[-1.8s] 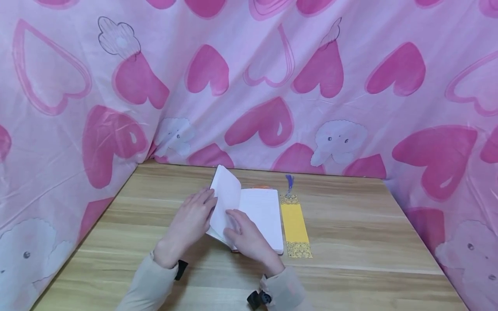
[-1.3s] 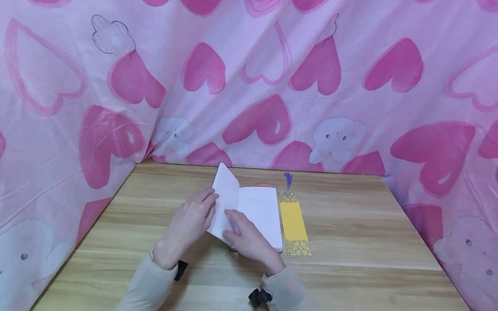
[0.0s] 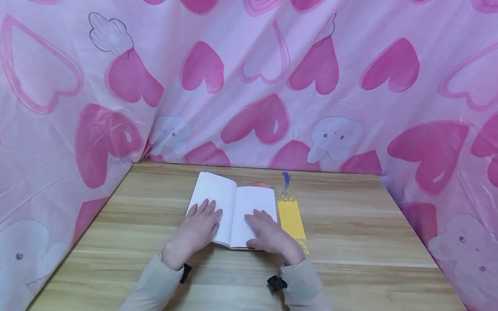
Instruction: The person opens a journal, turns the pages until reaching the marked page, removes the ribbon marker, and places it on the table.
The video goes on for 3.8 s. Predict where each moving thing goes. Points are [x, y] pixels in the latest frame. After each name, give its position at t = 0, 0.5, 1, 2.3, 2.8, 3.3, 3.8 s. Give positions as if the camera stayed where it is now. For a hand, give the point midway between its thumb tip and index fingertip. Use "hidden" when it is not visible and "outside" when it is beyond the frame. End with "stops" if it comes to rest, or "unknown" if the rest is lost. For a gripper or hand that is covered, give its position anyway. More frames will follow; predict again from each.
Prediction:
right hand: [246, 232] [254, 235] [258, 231] [247, 204] [230, 218] [224, 223] [220, 230]

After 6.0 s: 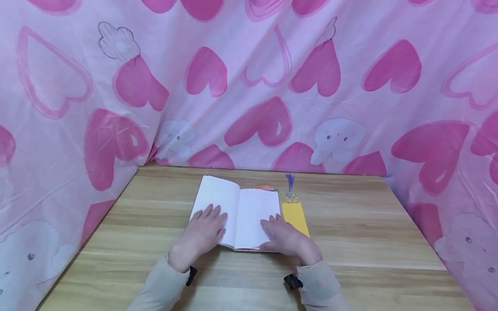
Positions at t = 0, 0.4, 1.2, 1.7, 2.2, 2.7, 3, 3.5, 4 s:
left hand: [225, 225] [225, 224] [224, 223] [224, 224] [224, 224] [225, 220] [220, 214] [223, 208] [228, 210]
right hand: [260, 236] [262, 236] [271, 232] [270, 228] [265, 212] [255, 208] [240, 219] [232, 228] [225, 238]

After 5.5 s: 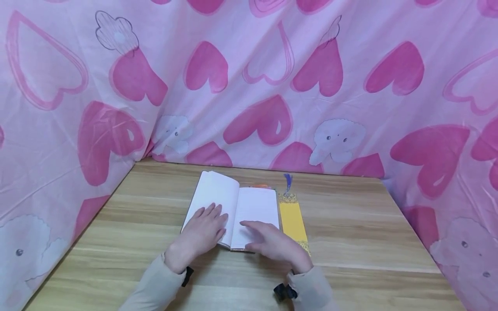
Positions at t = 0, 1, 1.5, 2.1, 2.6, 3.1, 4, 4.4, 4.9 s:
right hand: [243, 237] [255, 238] [259, 238] [261, 226] [265, 210] [254, 207] [232, 222] [228, 223] [223, 234]

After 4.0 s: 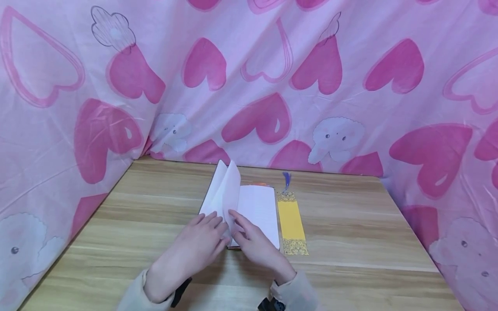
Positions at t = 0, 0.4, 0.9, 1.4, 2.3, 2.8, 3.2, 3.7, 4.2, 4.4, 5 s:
left hand: [228, 237] [229, 229] [231, 220] [225, 219] [224, 222] [222, 221] [222, 221] [221, 221] [220, 223] [221, 223] [232, 213]
right hand: [230, 221] [226, 222] [221, 232] [218, 249] [253, 234] [258, 234] [261, 233] [257, 216] [250, 207] [243, 210] [224, 222]

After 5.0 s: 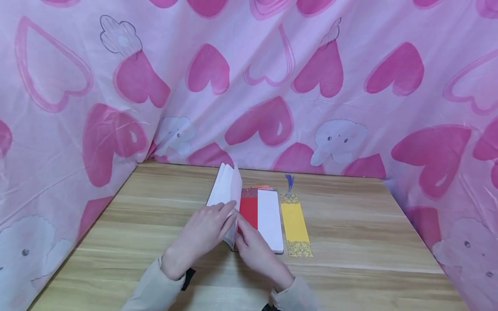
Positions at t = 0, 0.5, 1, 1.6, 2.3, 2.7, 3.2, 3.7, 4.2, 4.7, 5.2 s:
red bookmark with orange tassel: [248, 216] [248, 216] [248, 216] [248, 216] [248, 216] [246, 216] [248, 214] [272, 198] [307, 189] [321, 201] [317, 215]
left hand: [237, 214] [233, 219] [228, 225] stops
right hand: [229, 223] [220, 244] [227, 254] [254, 216] [263, 203] [256, 210] [252, 212] [277, 196] [314, 185] [329, 199] [324, 214]

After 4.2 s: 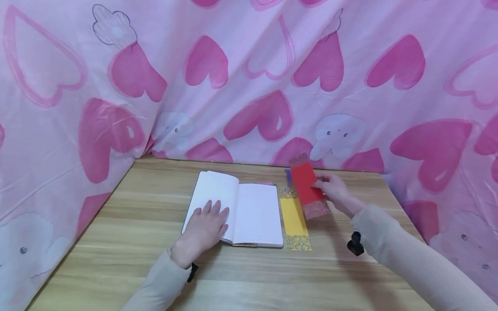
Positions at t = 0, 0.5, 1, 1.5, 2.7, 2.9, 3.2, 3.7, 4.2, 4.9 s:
red bookmark with orange tassel: [308, 185] [322, 197] [317, 211] [317, 216] stops
right hand: [314, 181] [328, 194] [324, 209] [326, 217] [323, 220] [322, 217] [316, 207] [301, 202] [280, 209] [257, 231]

